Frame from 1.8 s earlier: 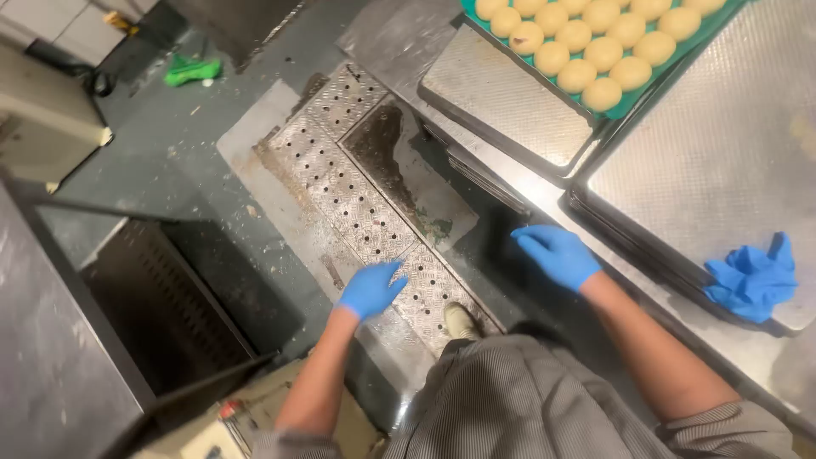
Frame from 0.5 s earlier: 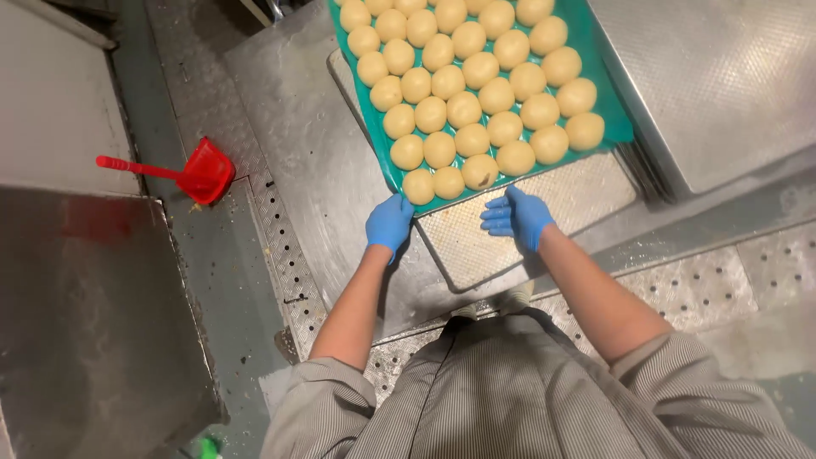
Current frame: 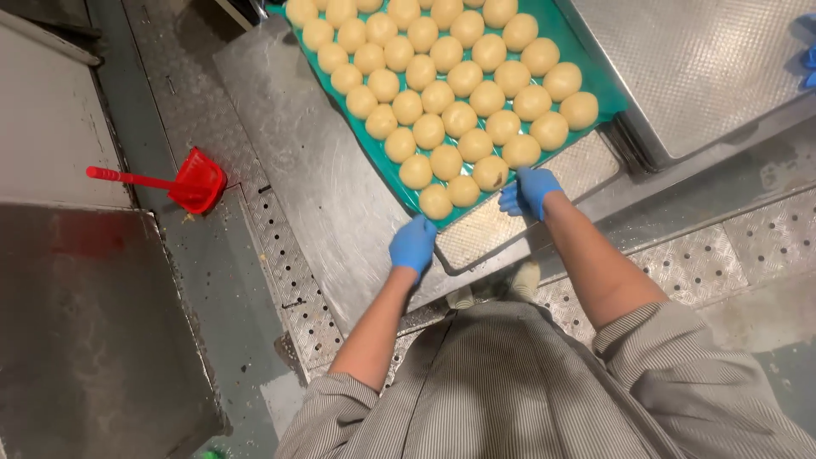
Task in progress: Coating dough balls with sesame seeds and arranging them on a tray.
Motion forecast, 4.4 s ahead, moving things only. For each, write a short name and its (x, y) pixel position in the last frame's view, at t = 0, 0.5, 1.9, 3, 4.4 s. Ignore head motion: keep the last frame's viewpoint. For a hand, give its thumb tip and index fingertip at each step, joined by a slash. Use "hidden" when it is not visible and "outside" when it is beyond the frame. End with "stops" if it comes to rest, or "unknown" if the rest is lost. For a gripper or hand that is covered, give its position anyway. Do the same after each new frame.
green-lined tray of dough balls: (440, 83) (467, 187) (468, 151) (562, 87) (538, 24)
left hand: (430, 222)/(426, 228) (331, 150)/(309, 141) (272, 166)/(286, 187) (394, 55)/(392, 78) (582, 143)/(535, 141)
right hand: (518, 167)/(506, 189) (564, 262)/(552, 261) (650, 140)/(635, 141) (778, 127)/(767, 129) (604, 136)/(594, 126)

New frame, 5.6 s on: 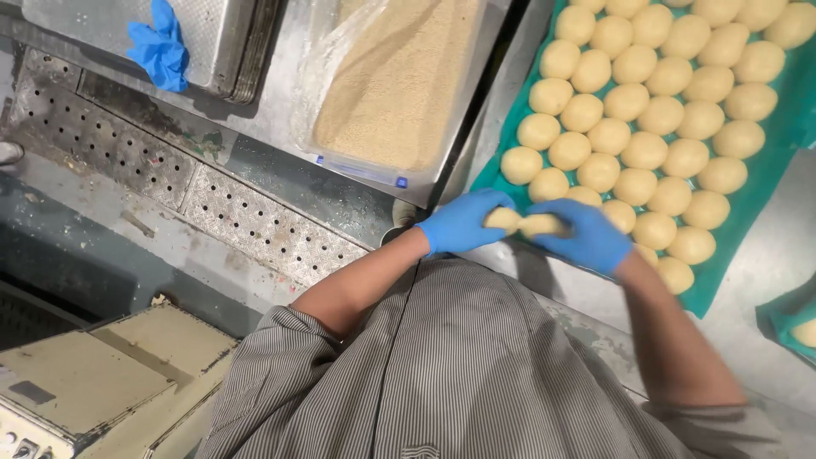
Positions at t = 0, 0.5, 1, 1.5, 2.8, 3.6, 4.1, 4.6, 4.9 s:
dough ball: (502, 221) (348, 126) (379, 139) (412, 153) (492, 199) stops
dough ball: (542, 226) (442, 127) (503, 179) (549, 219) (525, 219) stops
dough ball with dark mark: (679, 319) (679, 319) (679, 319) (679, 319) (679, 319) hidden hidden (593, 261) (552, 209)
dough ball: (592, 257) (592, 257) (592, 257) hidden hidden (579, 242) (585, 244) (584, 257) (659, 251)
left hand: (502, 230)/(510, 208) (347, 131)/(364, 106) (376, 146)/(384, 136) (392, 144)/(413, 130) (521, 222)/(534, 196) (557, 239)/(557, 219) (554, 250)/(563, 223) (558, 253)/(577, 236) (546, 196)/(564, 185)
right hand: (535, 242)/(537, 211) (481, 136)/(470, 118) (404, 139)/(403, 135) (568, 228)/(570, 209) (564, 243)/(575, 220) (568, 248)/(584, 227) (572, 255)/(591, 230) (571, 271)/(586, 238) (669, 251)/(668, 225)

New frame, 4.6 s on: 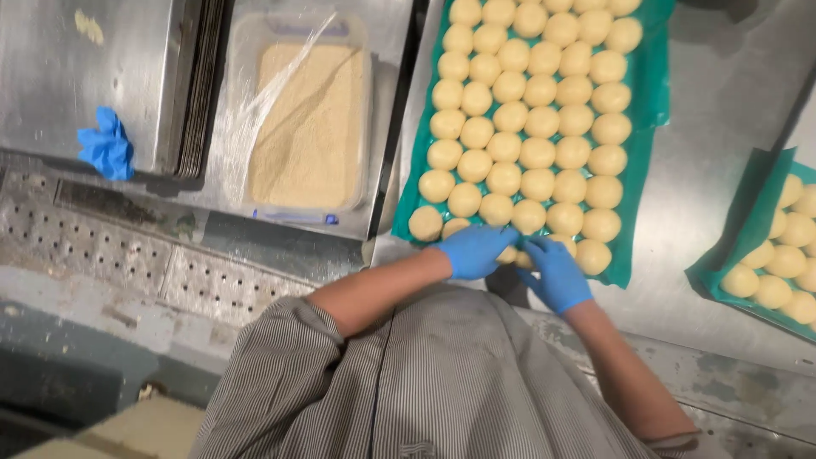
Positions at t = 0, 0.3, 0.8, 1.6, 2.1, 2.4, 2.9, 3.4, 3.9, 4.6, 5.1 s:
dough ball with dark mark: (506, 254) (466, 214) (323, 174) (354, 172) (500, 222) (507, 232) hidden hidden hidden (496, 239) (496, 239)
dough ball: (525, 258) (579, 239) (340, 169) (519, 253) (527, 247) stops
dough ball: (561, 247) (561, 247) (561, 247) (561, 247) (561, 247) (561, 247) (561, 247) (555, 252) (559, 253) (605, 250) (318, 187)
dough ball: (592, 256) (592, 256) (592, 256) (592, 256) (592, 256) (592, 256) hidden hidden hidden (624, 248) (360, 127)
left hand: (500, 258)/(515, 239) (464, 205)/(483, 194) (317, 171)/(322, 155) (336, 163)/(351, 145) (484, 207)/(497, 196) (509, 230)/(514, 208) (524, 256)/(531, 227) (525, 272)/(545, 243) (529, 263)/(541, 238) (526, 267)/(532, 233) (321, 191)/(332, 180)
right hand: (519, 273)/(525, 240) (586, 238)/(585, 216) (342, 176)/(338, 158) (536, 250)/(539, 247) (518, 243)/(532, 214) (517, 256)/(541, 220) (535, 259)/(555, 233) (538, 263)/(553, 236) (544, 271)/(563, 240) (582, 254)/(626, 242) (376, 124)/(375, 115)

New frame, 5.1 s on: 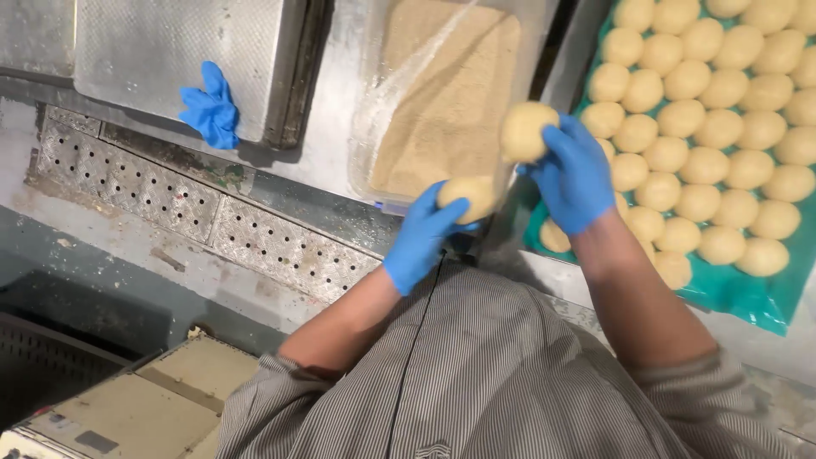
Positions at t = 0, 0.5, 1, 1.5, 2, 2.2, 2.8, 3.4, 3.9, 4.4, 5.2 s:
dough ball: (467, 199) (451, 161) (465, 170) (695, 262) (693, 272) (692, 275) (690, 284) stops
dough ball: (529, 131) (484, 89) (770, 277) (726, 281) (738, 300) (735, 298) stops
dough ball: (605, 199) (605, 199) (605, 199) (605, 199) (605, 199) (605, 199) (587, 207) (570, 214) (398, 154) (424, 175) (560, 187)
dough ball: (636, 218) (636, 218) (636, 218) (636, 218) (636, 218) (636, 218) (583, 209) (606, 227) (448, 162) (505, 186) (584, 204)
left hand: (463, 200)/(466, 184) (452, 183)/(448, 156) (447, 172)/(444, 157) (668, 256)/(672, 229) (710, 303)/(734, 283) (685, 293)/(701, 284) (564, 193)/(565, 173) (556, 225)/(588, 202) (399, 160)/(402, 138) (411, 172)/(419, 161) (556, 201)/(570, 168)
right hand: (552, 130)/(546, 117) (477, 109)/(488, 87) (795, 297)/(803, 270) (711, 277)/(724, 263) (715, 303)/(752, 280) (710, 302)/(750, 282) (574, 214)/(583, 198) (602, 235)/(602, 200) (459, 171)/(455, 152) (524, 196)/(528, 176) (574, 216)/(585, 189)

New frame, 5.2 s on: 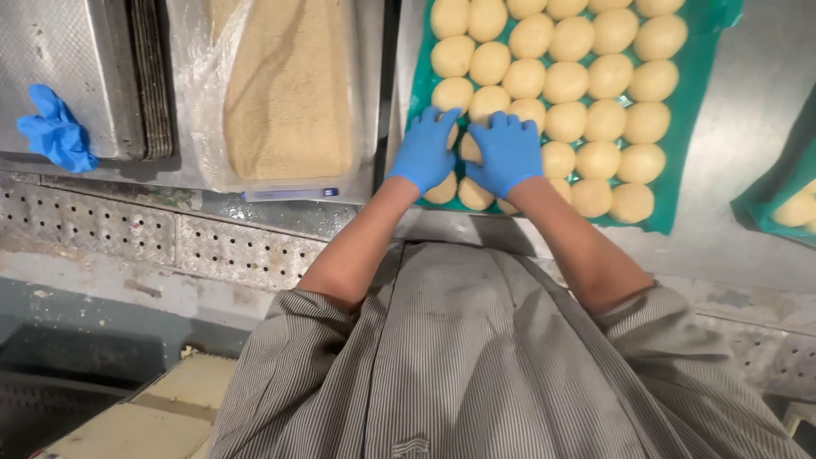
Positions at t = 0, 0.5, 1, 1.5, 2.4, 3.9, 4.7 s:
dough ball: (472, 147) (479, 145) (487, 143) (494, 141) stops
dough ball: (525, 161) (525, 161) (524, 163) (522, 165) (511, 151) (383, 142) (465, 144)
dough ball: (556, 159) (556, 159) (537, 163) (562, 166) (626, 192) (482, 102) (554, 143)
left hand: (452, 150)/(456, 111) (489, 161)/(494, 127) (521, 153)/(515, 143) (518, 178)/(519, 150) (517, 163)/(544, 141) (378, 137)/(379, 130) (447, 135)/(462, 118)
right hand: (471, 161)/(475, 131) (543, 158)/(548, 140) (530, 162)/(542, 156) (555, 173)/(573, 158) (635, 181)/(624, 164) (501, 107)/(489, 71) (551, 147)/(584, 129)

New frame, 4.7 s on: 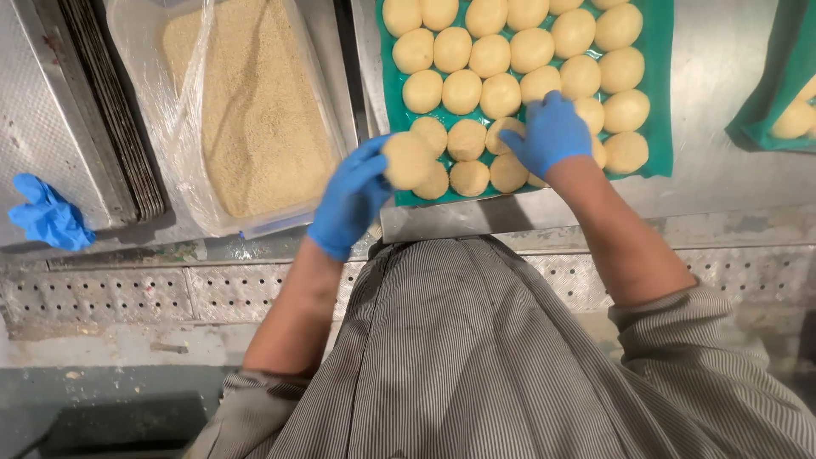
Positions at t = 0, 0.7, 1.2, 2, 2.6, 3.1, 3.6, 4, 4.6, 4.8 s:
dough ball: (407, 159) (491, 135) hidden hidden (471, 147) stops
dough ball: hidden hidden (560, 127) (563, 144) (557, 138) (610, 115) (325, 199) (236, 168) (229, 169) (230, 151)
dough ball: (625, 111) (625, 111) hidden hidden hidden (656, 46) (335, 90) (219, 163) (373, 136) (526, 119)
left hand: (380, 158)/(396, 135) (482, 145)/(491, 124) (533, 142)/(536, 132) (568, 108)/(591, 84) (549, 198)/(561, 177) (587, 178)/(576, 109) (295, 204)/(308, 178) (235, 175)/(225, 152) (204, 171)/(207, 147) (194, 153)/(210, 126)
right hand: (502, 141)/(532, 116) (508, 148)/(528, 109) (562, 143)/(572, 107) (565, 159)/(575, 127) (557, 153)/(573, 131) (674, 49)/(628, 41) (384, 80)/(378, 63) (270, 169)/(259, 154) (441, 134)/(441, 110) (557, 120)/(556, 104)

